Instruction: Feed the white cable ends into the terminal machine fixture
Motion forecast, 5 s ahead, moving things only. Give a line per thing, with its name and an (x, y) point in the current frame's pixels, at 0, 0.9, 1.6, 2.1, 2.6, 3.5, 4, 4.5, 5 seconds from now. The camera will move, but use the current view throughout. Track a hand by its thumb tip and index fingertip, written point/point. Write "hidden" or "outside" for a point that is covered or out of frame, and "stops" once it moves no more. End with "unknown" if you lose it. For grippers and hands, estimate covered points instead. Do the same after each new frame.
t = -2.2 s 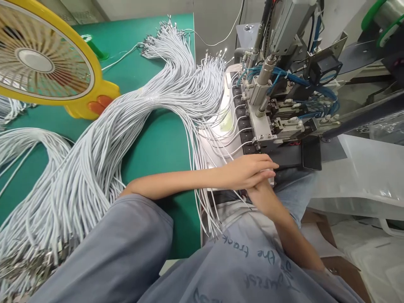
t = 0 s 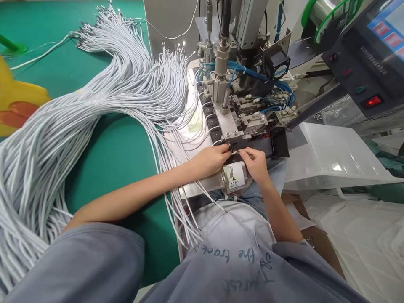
white cable: (232, 152) (231, 152) (227, 154) (228, 154) (227, 155) (214, 128) stops
white cable: hidden hidden hidden hidden hidden (232, 176) (236, 155) stops
left hand: (224, 157)/(227, 158) (224, 157)/(229, 154) (215, 160)/(214, 164) (218, 161)/(215, 164) (215, 159)/(214, 162) (237, 167)/(239, 159) (232, 156)/(236, 159) (231, 154)/(231, 158) (228, 154)/(224, 163)
right hand: (240, 151)/(237, 157) (236, 150)/(237, 154) (236, 147)/(237, 154) (239, 154)/(231, 150) (253, 157)/(243, 157) (232, 178)/(230, 175) (238, 155)/(238, 154) (238, 154)/(233, 154) (236, 156)/(231, 159)

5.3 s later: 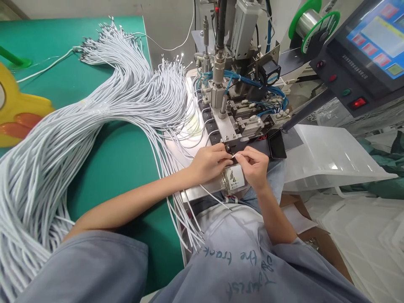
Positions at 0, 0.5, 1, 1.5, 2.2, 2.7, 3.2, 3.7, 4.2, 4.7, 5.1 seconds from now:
white cable: (233, 157) (232, 153) (232, 151) (232, 151) (218, 145) (213, 131) stops
white cable: hidden hidden hidden hidden hidden (223, 204) (240, 171) (242, 165) (238, 164) (236, 160) (235, 160)
left hand: (231, 157)/(230, 161) (224, 157)/(222, 161) (225, 157)/(229, 157) (227, 157)/(228, 157) (209, 154)/(212, 154) (244, 183)/(241, 181) (240, 171)/(244, 168) (237, 168)/(241, 171) (235, 165)/(237, 169) (233, 163)/(231, 166) (232, 162)/(233, 164)
right hand: (236, 154)/(234, 161) (237, 152)/(235, 155) (236, 152)/(235, 155) (235, 151)/(236, 155) (243, 170)/(241, 174) (223, 202)/(220, 204) (241, 172)/(244, 169) (244, 165)/(239, 164) (241, 162)/(236, 165) (240, 160)/(236, 164) (239, 157)/(236, 165)

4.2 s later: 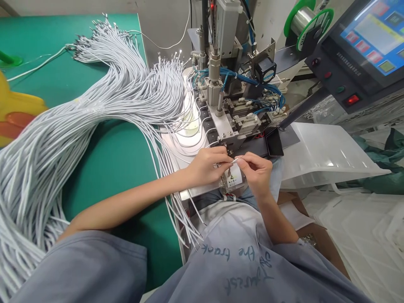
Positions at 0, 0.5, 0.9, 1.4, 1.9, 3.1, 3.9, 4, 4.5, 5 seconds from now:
white cable: (234, 160) (233, 157) (232, 158) (228, 151) (229, 151) (210, 130) stops
white cable: hidden hidden hidden hidden hidden (232, 171) (235, 160) (234, 157) (232, 160) (233, 156)
left hand: (232, 162)/(234, 166) (230, 160)/(229, 163) (229, 160)/(230, 161) (220, 156)/(223, 156) (222, 156)/(227, 153) (236, 170)/(241, 166) (232, 162)/(235, 166) (231, 160)/(232, 164) (230, 160)/(224, 167) (230, 159)/(232, 160)
right hand: (238, 159)/(233, 162) (237, 157)/(233, 161) (236, 154)/(234, 162) (234, 150)/(233, 153) (232, 149)/(234, 154) (227, 188)/(227, 191) (238, 161)/(235, 159) (238, 159)/(233, 160) (235, 159)/(232, 163) (236, 152)/(234, 159)

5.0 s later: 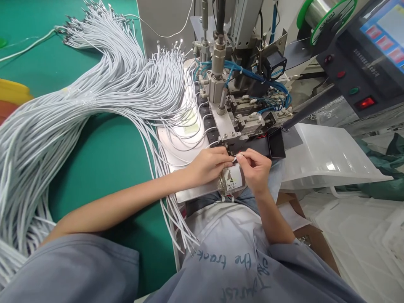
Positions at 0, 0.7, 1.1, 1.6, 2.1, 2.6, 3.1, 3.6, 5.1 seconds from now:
white cable: (234, 159) (230, 152) (230, 152) (229, 151) (226, 154) (226, 154) (220, 148) (217, 145) (210, 128)
white cable: hidden hidden hidden hidden hidden hidden hidden (180, 219) (240, 169)
left hand: (231, 162)/(234, 163) (223, 156)/(229, 155) (225, 156)/(228, 154) (225, 156)/(227, 155) (212, 161)/(212, 167) (215, 161)/(213, 166) (209, 157)/(212, 153) (207, 152)/(211, 150) (238, 173)/(240, 175)
right hand: (238, 155)/(235, 162) (234, 150)/(235, 155) (233, 151)/(234, 155) (234, 150)/(234, 157) (237, 150)/(233, 154) (237, 158)/(228, 151) (233, 182)/(226, 181) (176, 222)/(181, 222) (243, 169)/(238, 168)

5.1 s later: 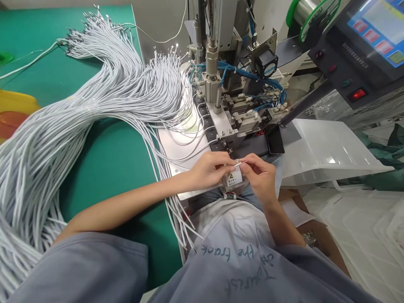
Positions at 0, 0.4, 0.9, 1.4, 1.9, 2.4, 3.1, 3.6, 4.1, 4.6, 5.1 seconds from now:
white cable: (237, 164) (236, 164) (236, 161) (233, 160) (229, 151) (230, 151) (227, 151) (217, 142) (209, 130) stops
white cable: hidden hidden hidden hidden hidden hidden hidden hidden (230, 190) (236, 155) (235, 155)
left hand: (236, 168)/(239, 171) (229, 165)/(232, 170) (232, 167)/(230, 169) (228, 161)/(227, 164) (216, 155)/(221, 154) (217, 157)/(227, 151) (216, 158)/(218, 157) (206, 151)/(210, 150) (235, 173)/(239, 168) (229, 157)/(233, 160) (226, 158)/(232, 161)
right hand: (241, 164)/(236, 164) (239, 164)/(236, 168) (237, 163)/(235, 170) (236, 159)/(236, 170) (236, 149)/(233, 152) (233, 150)/(233, 153) (230, 147)/(234, 154) (215, 186)/(215, 193) (220, 193)/(222, 199) (239, 157)/(238, 155) (236, 156)/(235, 163)

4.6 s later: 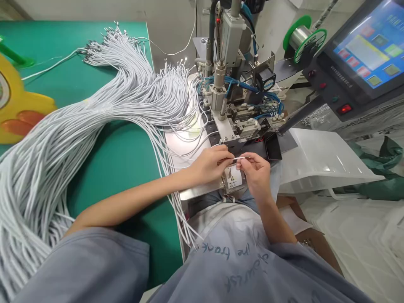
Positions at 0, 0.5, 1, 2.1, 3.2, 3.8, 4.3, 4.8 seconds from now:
white cable: (237, 158) (236, 158) (235, 157) (231, 153) (231, 154) (220, 152) (219, 148) (215, 148)
white cable: hidden hidden hidden hidden hidden hidden (182, 218) (232, 182)
left hand: (231, 159)/(234, 162) (229, 160)/(233, 163) (227, 158)/(229, 160) (222, 161)/(230, 156) (223, 160)/(226, 160) (211, 156)/(213, 158) (209, 152)/(212, 154) (241, 179)/(242, 174)
right hand: (241, 160)/(239, 158) (238, 159)/(236, 165) (237, 158)/(237, 167) (234, 154)/(234, 157) (232, 152)/(234, 155) (247, 155)/(245, 161) (183, 217)/(183, 219) (223, 188)/(225, 195)

